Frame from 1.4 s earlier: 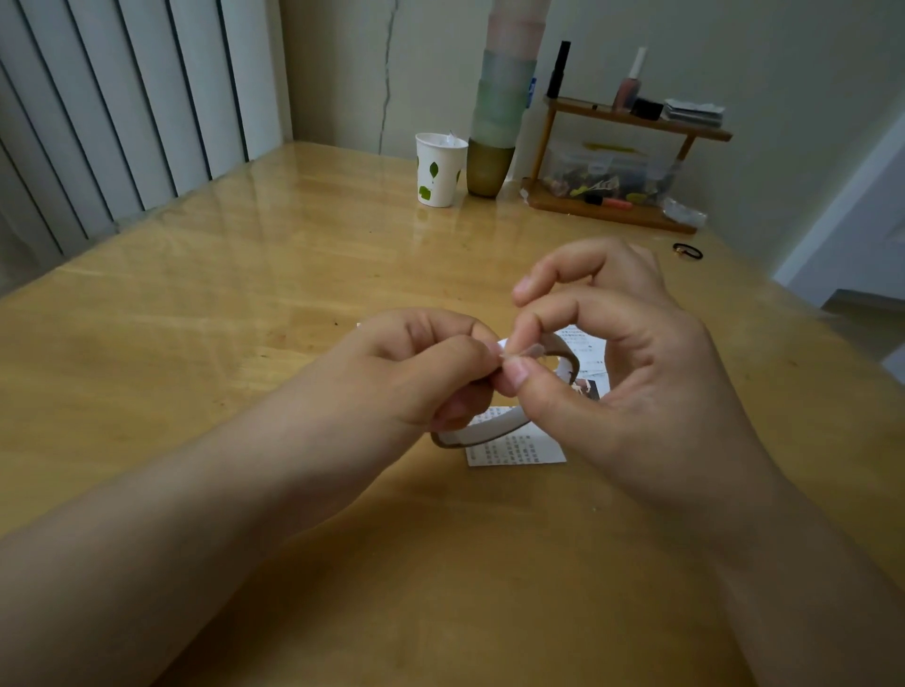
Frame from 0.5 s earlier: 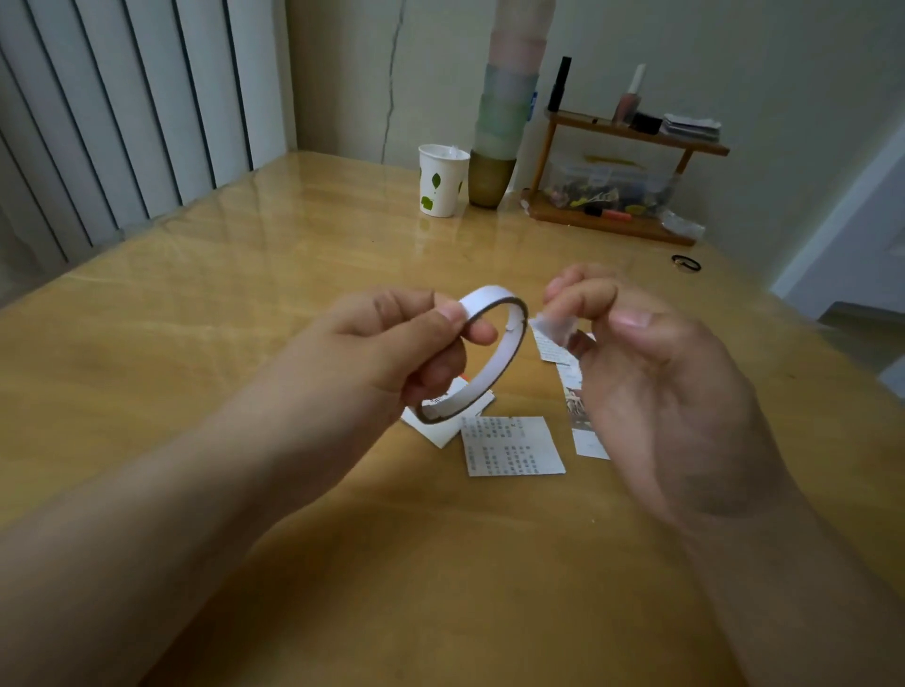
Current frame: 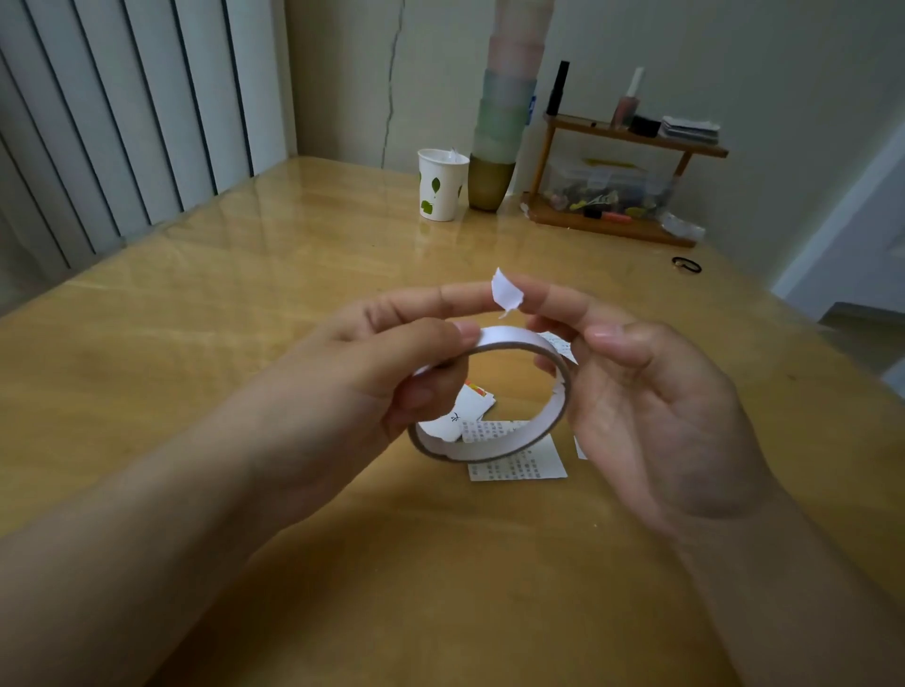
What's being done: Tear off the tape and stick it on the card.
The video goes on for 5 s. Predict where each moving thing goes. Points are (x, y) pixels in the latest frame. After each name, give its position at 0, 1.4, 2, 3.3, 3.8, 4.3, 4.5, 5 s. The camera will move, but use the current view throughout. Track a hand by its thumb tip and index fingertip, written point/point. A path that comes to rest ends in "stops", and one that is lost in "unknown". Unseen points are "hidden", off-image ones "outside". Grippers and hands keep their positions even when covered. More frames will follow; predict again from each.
roll of white double-sided tape: (489, 394) (489, 401) (495, 425) (495, 452) (497, 448) (505, 459) (513, 464) (510, 465)
small piece of tape: (506, 292) (491, 298) (523, 312) (535, 321) (534, 319) (540, 319) (540, 314) (548, 305)
left hand: (476, 341)/(535, 305) (472, 338)/(539, 333) (489, 384)/(543, 337) (512, 400)/(575, 334) (508, 393)/(572, 331) (512, 398)/(577, 329) (476, 358)/(493, 344) (489, 387)/(515, 342)
right hand: (592, 354)/(485, 313) (575, 333)/(500, 296) (546, 326)/(546, 307) (550, 324)/(542, 328) (555, 325)/(547, 321) (546, 328)/(546, 316) (546, 331)/(544, 317) (536, 335)/(552, 316)

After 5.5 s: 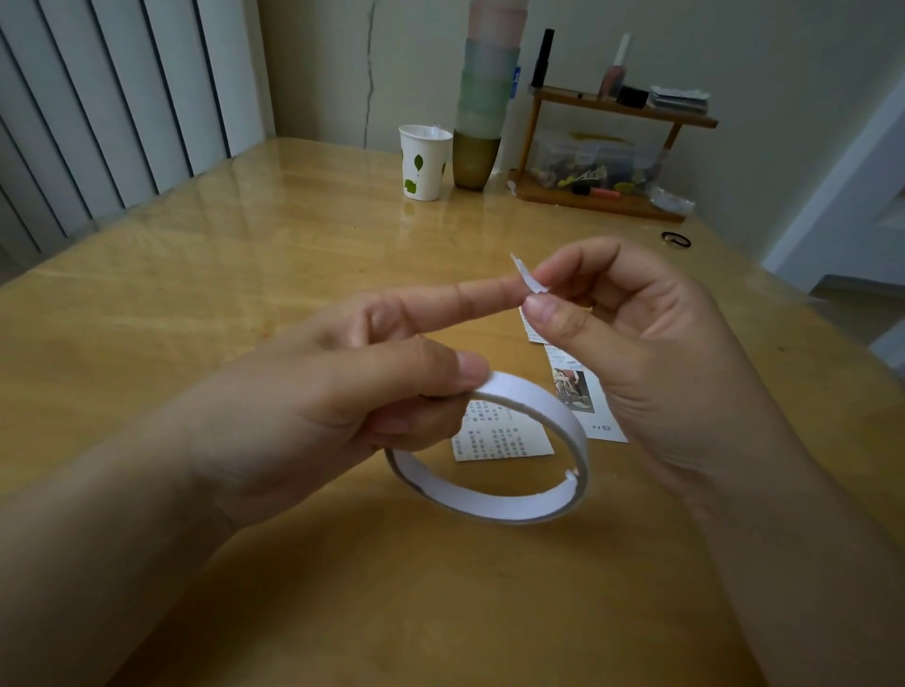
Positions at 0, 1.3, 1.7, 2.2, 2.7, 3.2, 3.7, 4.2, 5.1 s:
small piece of tape: (529, 276) (523, 287) (524, 291) (522, 293) (529, 294) (521, 291) (530, 298) (528, 289) (537, 294)
left hand: (489, 383)/(547, 294) (481, 385)/(553, 301) (484, 386)/(555, 304) (488, 395)/(566, 304) (488, 402)/(565, 309) (484, 388)/(561, 302) (482, 400)/(563, 314) (484, 390)/(559, 305) (492, 402)/(568, 305)
right hand: (514, 308)/(531, 289) (525, 292)/(522, 288) (538, 288)/(535, 289) (535, 300)/(528, 299) (537, 305)/(535, 317) (534, 302)/(533, 301) (538, 315)/(538, 324) (550, 294)/(541, 306) (543, 309)/(543, 332)

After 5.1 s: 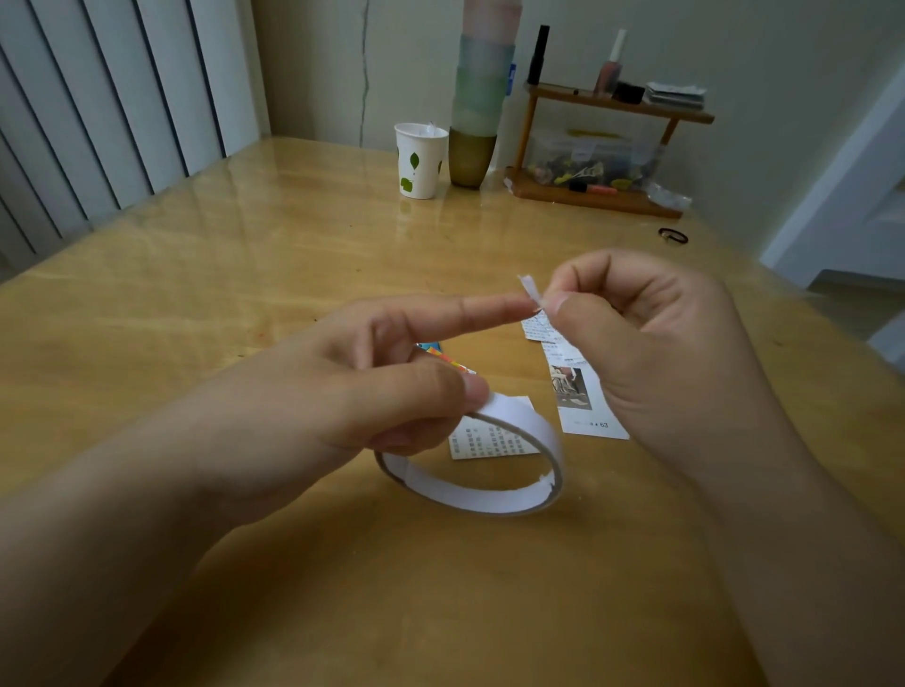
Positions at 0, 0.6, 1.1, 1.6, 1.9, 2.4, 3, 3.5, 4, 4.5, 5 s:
roll of white double-sided tape: (470, 452) (460, 413) (434, 393) (428, 400) (424, 388) (424, 386) (427, 391) (439, 398) (434, 401) (465, 456) (472, 477)
small piece of tape: (532, 290) (509, 294) (480, 315) (475, 309) (481, 314) (474, 312) (483, 319) (484, 317) (471, 303) (520, 327) (532, 348)
white tape backing scrap: hidden hidden hidden hidden hidden hidden hidden hidden (514, 282) (650, 342) (657, 340)
left hand: (487, 400)/(563, 302) (477, 356)/(547, 308) (516, 354)/(513, 352) (496, 362)/(510, 339) (498, 346)/(514, 339) (504, 342)/(501, 349) (499, 344)/(520, 335) (478, 340)/(490, 358) (462, 327)/(492, 330) (492, 395)/(535, 364) (505, 407)/(563, 375)
right hand: (538, 306)/(538, 329) (516, 311)/(514, 327) (485, 324)/(482, 338) (483, 325)/(488, 319) (487, 327)/(490, 332) (510, 329)/(512, 335) (487, 336)/(490, 341) (479, 337)/(486, 349) (535, 294)/(536, 316) (649, 329)/(658, 347) (625, 269)/(605, 246)

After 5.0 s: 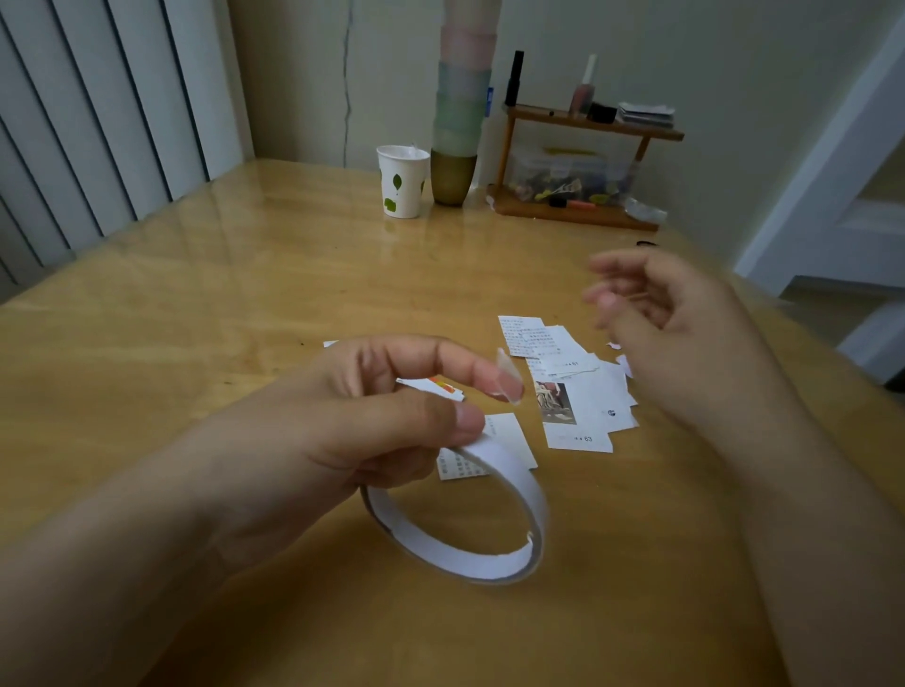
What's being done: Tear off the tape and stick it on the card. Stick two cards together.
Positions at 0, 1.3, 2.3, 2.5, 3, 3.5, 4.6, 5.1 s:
roll of white double-sided tape: (455, 503) (436, 480) (434, 476) (435, 475) (433, 464) (431, 426) (394, 343) (394, 349)
small piece of tape: (509, 375) (473, 375) (470, 372) (472, 374) (550, 254) (603, 308) (607, 306) (593, 305)
left hand: (485, 433)/(539, 400) (489, 441)/(504, 397) (476, 425)/(499, 398) (477, 426)/(498, 398) (449, 427)/(485, 341) (462, 384)/(468, 342) (467, 379)/(487, 362) (468, 375)/(484, 360)
right hand: (601, 288)/(581, 267) (459, 357)/(453, 360) (446, 348)/(459, 373) (456, 360)/(460, 381) (607, 218)/(540, 254) (528, 425)/(587, 298) (552, 419)/(594, 292) (557, 422)/(580, 292)

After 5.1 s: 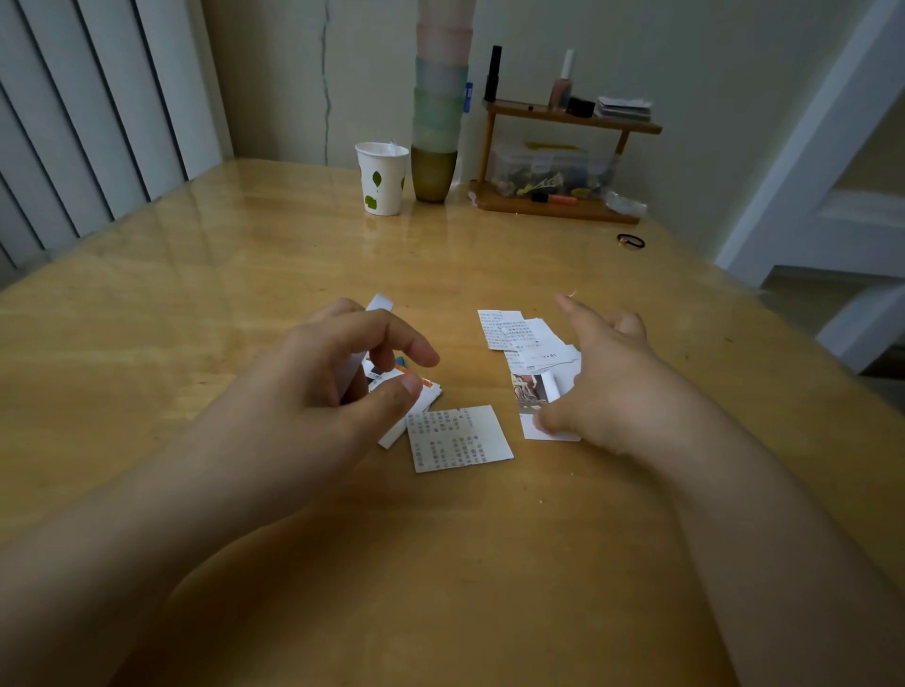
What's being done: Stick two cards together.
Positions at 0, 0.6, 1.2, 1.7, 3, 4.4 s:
roll of white double-sided tape: (362, 343) (340, 347) (349, 333) (352, 399) (370, 411) (363, 411)
small piece of tape: (567, 296) (548, 230) (501, 158) (458, 268) (408, 341) hidden
paper card with a photo: (544, 398) (497, 356) (385, 353) (354, 319) (357, 336) (419, 367)
left hand: (437, 367)/(451, 351) (417, 347)/(427, 326) (433, 375)/(407, 382) (385, 323)/(393, 362) (405, 363)/(424, 382) (447, 391)/(472, 381)
right hand: (534, 413)/(555, 284) (510, 369)/(534, 207) (453, 367)/(485, 138) (494, 302)/(449, 282) (441, 364)/(394, 342) (424, 360)/(429, 262)

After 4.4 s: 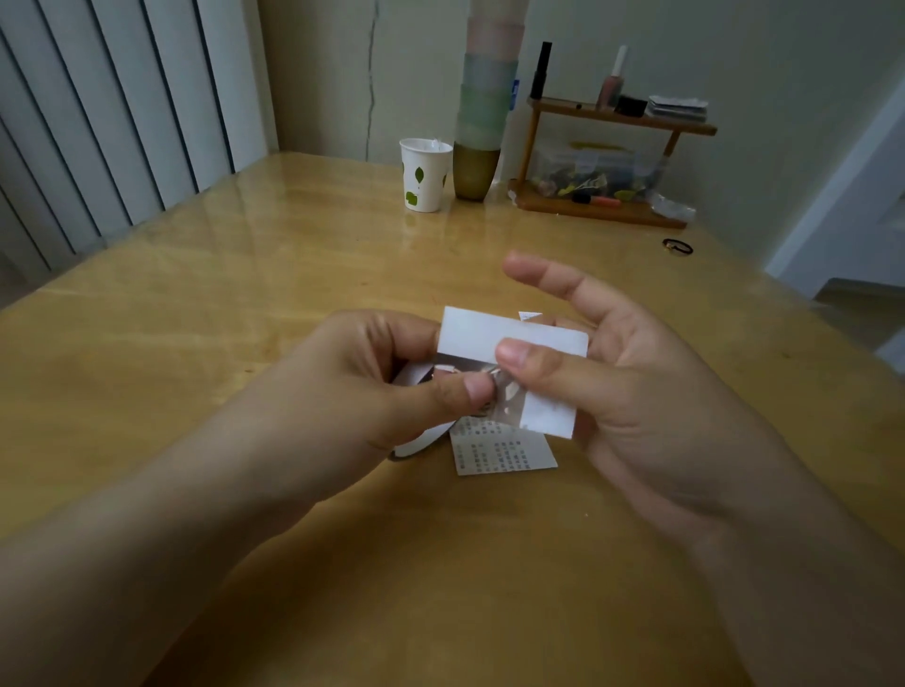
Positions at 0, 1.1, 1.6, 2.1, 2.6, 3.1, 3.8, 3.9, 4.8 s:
roll of white double-sided tape: (419, 411) (407, 401) (373, 382) (377, 394) (381, 399) (381, 396) (389, 352) (392, 352) (391, 360)
paper card with a photo: (511, 371) (512, 370) (451, 312) (467, 328) (473, 337) (480, 336) (445, 388) (448, 390) hidden
white card with a small logo and text along one edge: hidden hidden (618, 398) (618, 397) (600, 393) (588, 268) (513, 353) stops
left hand: (506, 394)/(532, 386) (479, 362)/(466, 400) (412, 312)/(402, 336) (427, 326)/(422, 359) (432, 333)/(419, 368) (438, 332)/(432, 372) (449, 338)/(470, 378) (453, 340)/(475, 383) (464, 342)/(482, 363)
right hand: (482, 361)/(487, 260) (511, 364)/(491, 299) (589, 379)/(630, 367) (586, 412)/(618, 400) (580, 413)/(607, 411) (576, 282)/(610, 194) (507, 334)/(513, 358) stops

